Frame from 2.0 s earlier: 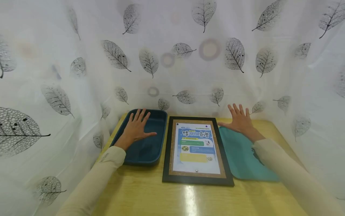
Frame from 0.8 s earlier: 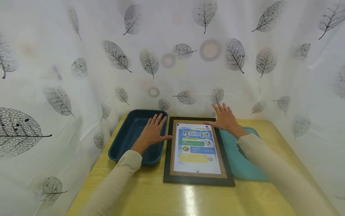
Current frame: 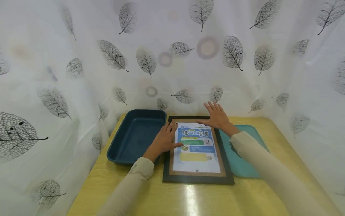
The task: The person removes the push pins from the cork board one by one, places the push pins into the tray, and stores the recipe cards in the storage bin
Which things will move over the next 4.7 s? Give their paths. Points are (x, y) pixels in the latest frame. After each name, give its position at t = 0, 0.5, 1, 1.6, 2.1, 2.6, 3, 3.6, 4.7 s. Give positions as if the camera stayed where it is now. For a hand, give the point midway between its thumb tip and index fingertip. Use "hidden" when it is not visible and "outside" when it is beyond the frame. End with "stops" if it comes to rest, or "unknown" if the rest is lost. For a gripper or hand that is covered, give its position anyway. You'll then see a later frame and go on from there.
left hand: (180, 134) (183, 137) (185, 140) (183, 142) stops
right hand: (201, 112) (198, 114) (196, 115) (192, 117) (190, 119) (187, 120) (186, 121) (181, 123) (178, 126)

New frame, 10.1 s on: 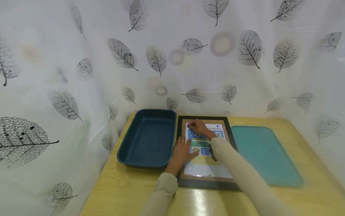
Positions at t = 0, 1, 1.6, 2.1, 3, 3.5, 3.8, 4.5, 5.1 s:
black push pin: (188, 125) (197, 121) (213, 119) (227, 121) (236, 129) (235, 129) hidden hidden hidden
right hand: (189, 126) (197, 121) (213, 120) (228, 122) (236, 130) (235, 130) (233, 128) (221, 127) (218, 127)

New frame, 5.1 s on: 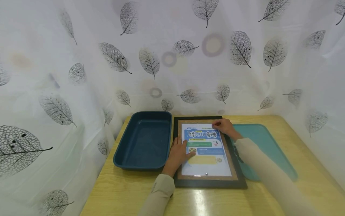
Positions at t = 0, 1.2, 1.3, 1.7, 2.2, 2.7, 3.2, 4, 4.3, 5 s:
purple push pin: (212, 125) (213, 125) (213, 125) (213, 125) (216, 124) (221, 123) (226, 125) (230, 130) stops
right hand: (213, 126) (213, 127) (213, 127) (214, 126) (216, 125) (222, 124) (227, 125) (231, 131) stops

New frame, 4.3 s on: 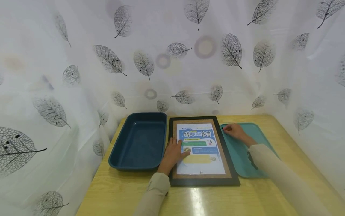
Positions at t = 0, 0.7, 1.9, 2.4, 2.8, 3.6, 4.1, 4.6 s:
right hand: (224, 131) (224, 131) (207, 145) (202, 154) (200, 160) (199, 170) (200, 172) (201, 173)

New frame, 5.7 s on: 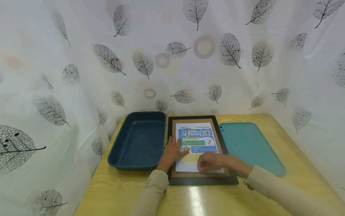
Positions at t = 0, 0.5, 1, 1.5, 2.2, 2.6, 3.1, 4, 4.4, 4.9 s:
silver push pin: (201, 171) (199, 173) (199, 173) (195, 170) (200, 154) (205, 144) (212, 138) (221, 129) (222, 131) (223, 131)
right hand: (200, 171) (199, 174) (199, 175) (197, 172) (200, 155) (205, 147) (212, 140) (221, 130) (223, 132) (224, 132)

